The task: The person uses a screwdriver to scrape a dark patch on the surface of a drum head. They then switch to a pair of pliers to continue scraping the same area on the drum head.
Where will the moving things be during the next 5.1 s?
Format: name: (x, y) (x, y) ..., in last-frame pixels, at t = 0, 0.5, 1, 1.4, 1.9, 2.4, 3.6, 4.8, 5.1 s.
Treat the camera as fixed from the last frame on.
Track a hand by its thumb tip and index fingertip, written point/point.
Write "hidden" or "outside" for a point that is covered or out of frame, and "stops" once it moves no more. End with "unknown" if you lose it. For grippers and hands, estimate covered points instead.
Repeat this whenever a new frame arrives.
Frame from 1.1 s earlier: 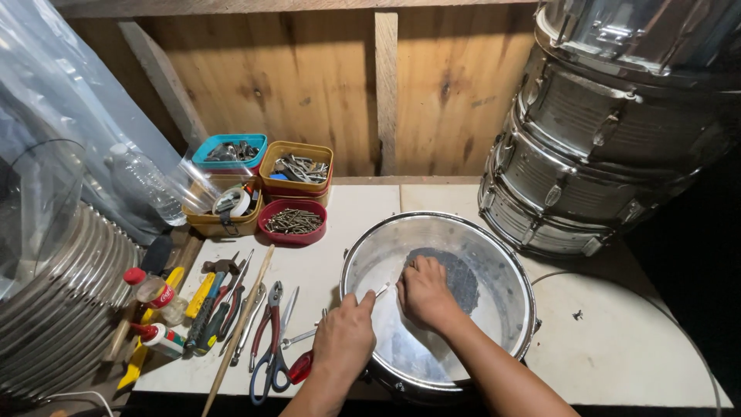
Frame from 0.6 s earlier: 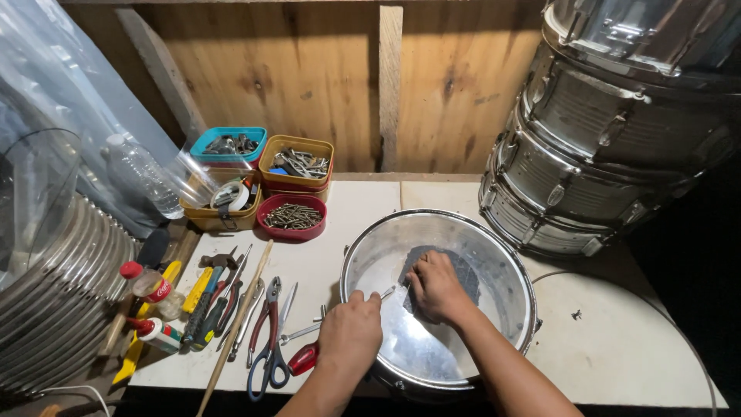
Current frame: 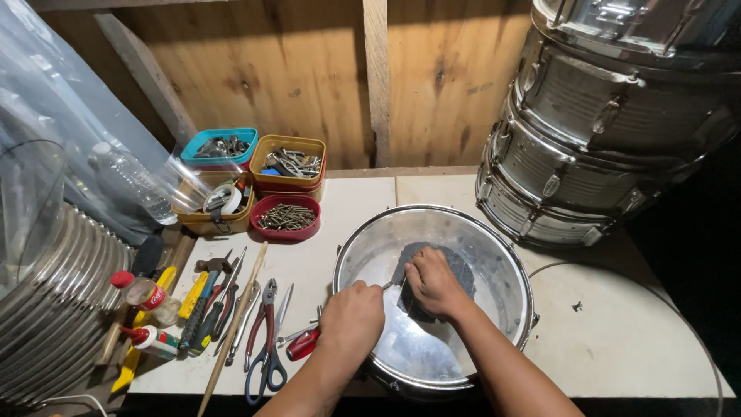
red-handled screwdriver: (306, 344) (300, 346) (310, 341) (303, 344) (310, 337) (296, 353) (312, 346) (324, 352) (323, 353)
left hand: (365, 301)/(372, 306) (362, 303)/(369, 304) (368, 297)/(375, 303) (363, 302)/(370, 304) (371, 297)/(377, 303) (358, 302)/(366, 286) (371, 299)/(377, 299) (384, 306)/(388, 307) (383, 302)/(385, 302)
right hand: (407, 265)/(417, 279) (402, 271)/(409, 276) (407, 273)/(403, 272) (403, 275)/(406, 272) (408, 271)/(405, 270) (408, 272)/(407, 271) (412, 266)/(409, 267) stops

